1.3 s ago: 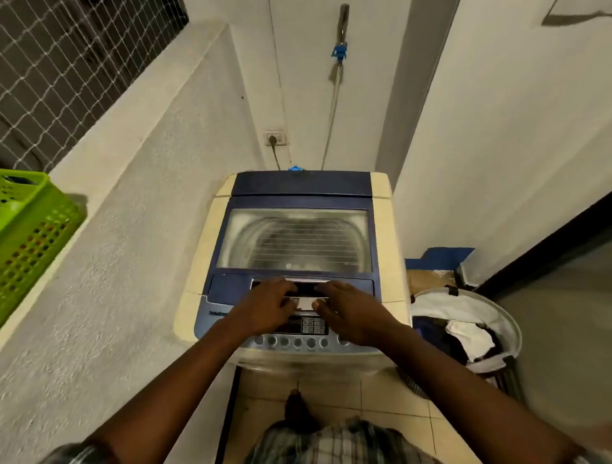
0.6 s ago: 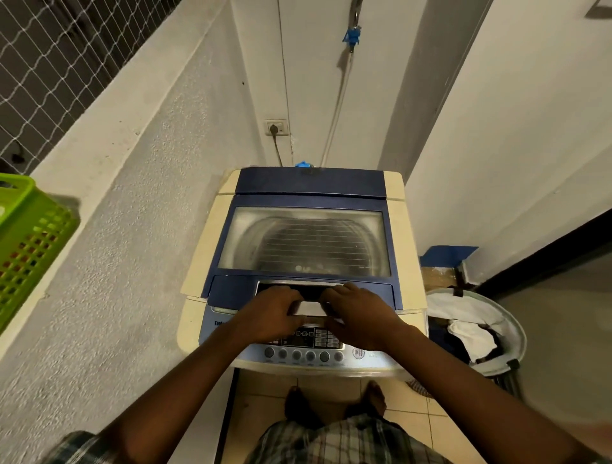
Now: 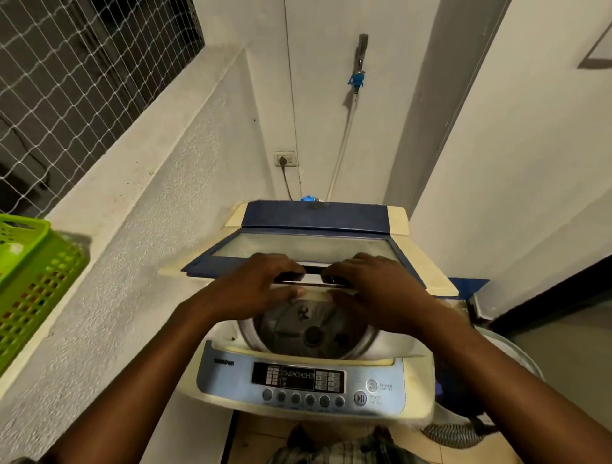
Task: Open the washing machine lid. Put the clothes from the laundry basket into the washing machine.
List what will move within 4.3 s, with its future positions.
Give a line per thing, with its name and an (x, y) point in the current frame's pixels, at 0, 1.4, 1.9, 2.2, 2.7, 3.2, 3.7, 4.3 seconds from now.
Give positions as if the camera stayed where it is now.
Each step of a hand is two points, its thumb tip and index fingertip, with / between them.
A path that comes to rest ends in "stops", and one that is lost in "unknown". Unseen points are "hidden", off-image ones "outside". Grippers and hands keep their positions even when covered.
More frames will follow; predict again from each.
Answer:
washing machine lid: (306, 248) (313, 190) (303, 182) stops
left hand: (304, 288)/(306, 275) (308, 123)/(311, 114) (322, 194)/(323, 163) (355, 274)/(357, 249) (480, 361)/(480, 334) (511, 404)/(505, 377) (464, 383)/(443, 360) (436, 383)/(436, 379)
right hand: (332, 290)/(323, 272) (342, 132)/(340, 119) (369, 213)/(370, 184) (408, 292)/(411, 262) (547, 389)/(543, 354) (573, 417)/(566, 385) (489, 394)/(491, 366) (472, 392)/(466, 382)

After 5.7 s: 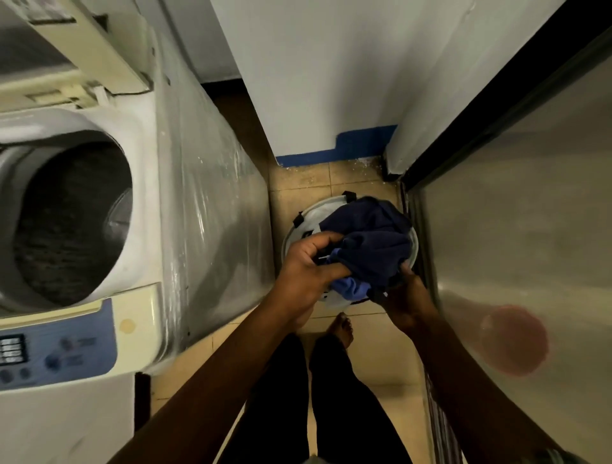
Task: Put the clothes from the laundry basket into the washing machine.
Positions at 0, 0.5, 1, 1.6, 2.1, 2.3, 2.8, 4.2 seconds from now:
navy and blue clothes bundle: (365, 247) (352, 230) (162, 216) (117, 221) (133, 238) (133, 238) (133, 238) hidden
black and white clothes bundle: (369, 245) (369, 245) (369, 245) (369, 245) (369, 245) (369, 245) (369, 245) (352, 252)
left hand: (352, 269)/(354, 240) (258, 287)/(265, 221) outside outside outside/(11, 237) (127, 259)/(143, 254) (331, 251)/(334, 249) (356, 283)/(332, 250)

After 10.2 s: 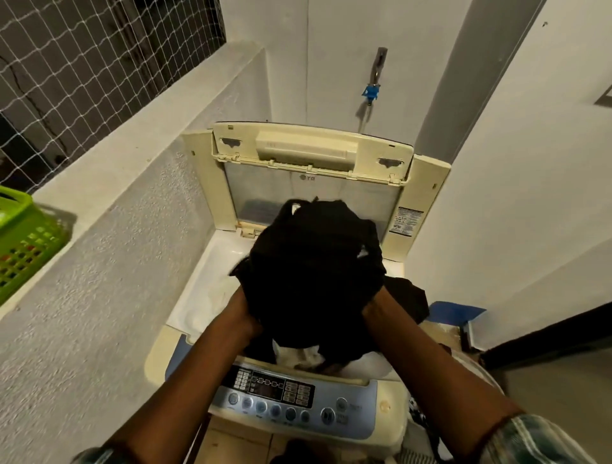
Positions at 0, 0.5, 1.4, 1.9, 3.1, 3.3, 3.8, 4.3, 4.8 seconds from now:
black and white clothes bundle: hidden (305, 313) (320, 312) (293, 312) (287, 320) stops
patterned, white and olive clothes bundle: (423, 399) (423, 399) (423, 399) (423, 399) (423, 399) (423, 399) (423, 399) (429, 404) (418, 418)

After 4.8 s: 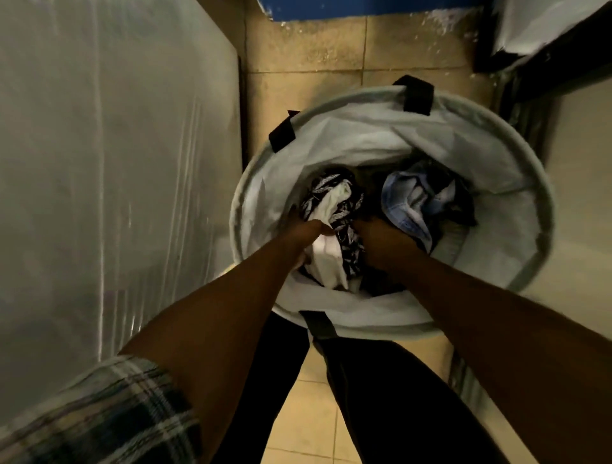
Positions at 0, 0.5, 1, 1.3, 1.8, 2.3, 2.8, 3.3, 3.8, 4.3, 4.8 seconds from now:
patterned, white and olive clothes bundle: (337, 230) (359, 236) (441, 262) hidden hidden hidden hidden hidden outside outside outside
left hand: (335, 234)/(301, 209) (347, 260)/(325, 232) unknown
right hand: (351, 244)/(352, 223) (367, 297)/(374, 261) unknown

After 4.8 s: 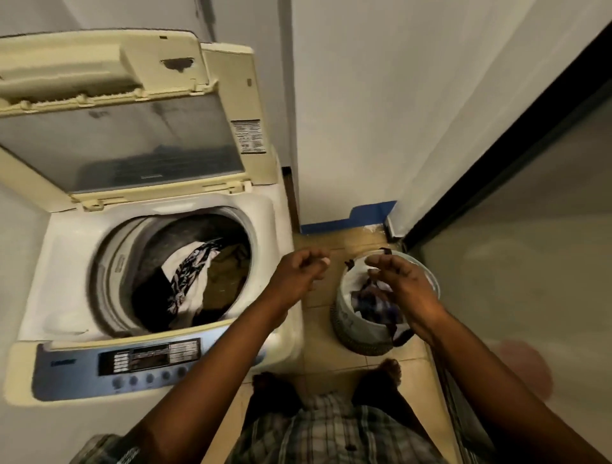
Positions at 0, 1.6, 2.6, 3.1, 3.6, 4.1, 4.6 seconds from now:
blue plaid and white clothes bundle: (375, 304) (376, 312) (374, 311) (406, 281) (425, 266) (413, 249) (306, 232)
left hand: (326, 259)/(329, 255) (363, 303)/(359, 311) (365, 298)/(368, 303) (400, 274)/(402, 273) (421, 257)/(421, 251) (411, 235)/(407, 226) (284, 212)/(292, 201)
right hand: (376, 274)/(369, 263) (370, 303)/(374, 298) (373, 290)/(374, 295) (417, 270)/(413, 275) (443, 260)/(435, 254) (438, 236)/(422, 224) (335, 215)/(320, 201)

